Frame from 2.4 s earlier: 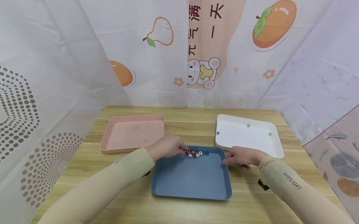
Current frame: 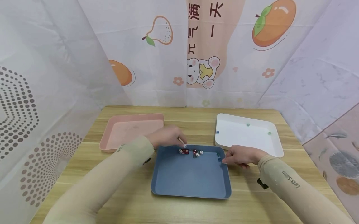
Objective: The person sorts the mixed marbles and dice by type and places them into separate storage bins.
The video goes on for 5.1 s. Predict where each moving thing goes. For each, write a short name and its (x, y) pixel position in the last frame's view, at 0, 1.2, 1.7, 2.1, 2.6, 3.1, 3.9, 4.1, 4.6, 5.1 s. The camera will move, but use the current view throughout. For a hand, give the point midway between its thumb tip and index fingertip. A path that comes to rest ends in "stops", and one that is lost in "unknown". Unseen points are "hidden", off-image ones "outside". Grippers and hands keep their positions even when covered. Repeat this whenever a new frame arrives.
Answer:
white die: (185, 146) (142, 125) (140, 126) (141, 127) (142, 128) stops
left hand: (184, 147) (140, 127) (138, 128) (138, 129) (139, 130) (140, 130) (142, 126) (147, 126) (167, 138) (179, 152)

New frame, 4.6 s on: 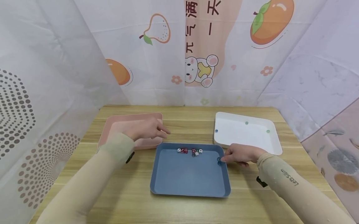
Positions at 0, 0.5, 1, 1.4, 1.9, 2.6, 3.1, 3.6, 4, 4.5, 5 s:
white die: (179, 150) (179, 150) (179, 151) (177, 152) (177, 152) (178, 148) (168, 134) (147, 127) (139, 126) (134, 127) (134, 130)
left hand: (165, 138) (178, 152) (177, 154) (176, 154) (175, 154) (176, 150) (166, 136) (144, 128) (136, 127) (130, 129) (131, 132)

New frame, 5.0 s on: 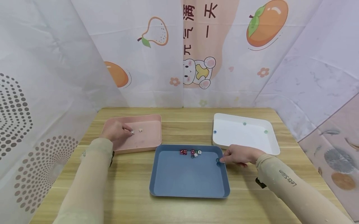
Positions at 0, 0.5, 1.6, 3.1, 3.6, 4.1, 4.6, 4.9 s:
red die: (181, 152) (181, 152) (181, 152) (182, 153) (179, 156) (179, 157) (172, 145) (164, 136)

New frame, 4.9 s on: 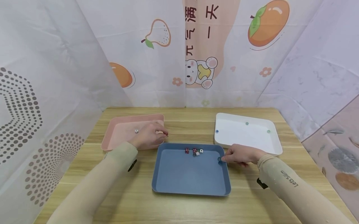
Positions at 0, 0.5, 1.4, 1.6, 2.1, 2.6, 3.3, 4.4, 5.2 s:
red die: (167, 135) (157, 128) (152, 129) (152, 131) hidden hidden (152, 131) stops
left hand: (165, 136) (156, 128) (150, 130) (150, 132) (156, 129) (169, 135) (183, 151) (186, 155) (187, 157)

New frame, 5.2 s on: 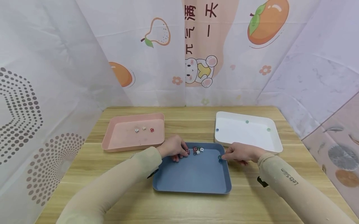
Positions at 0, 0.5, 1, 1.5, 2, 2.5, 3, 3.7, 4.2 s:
red die: (188, 152) (188, 153) (188, 151) (182, 144) (167, 134) (152, 129) (147, 129) (142, 131) (142, 132)
left hand: (187, 156) (186, 157) (187, 155) (181, 148) (166, 137) (150, 133) (143, 133) (140, 134) (140, 135)

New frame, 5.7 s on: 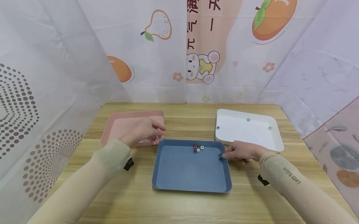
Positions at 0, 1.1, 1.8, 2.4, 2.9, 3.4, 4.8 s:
green glass marble: (199, 147) (199, 147) (199, 147) hidden hidden (198, 150) (235, 128)
left hand: (163, 133) (155, 167) stops
right hand: (228, 161) (219, 146) (199, 150) (194, 153) (195, 156) (198, 152) (234, 129)

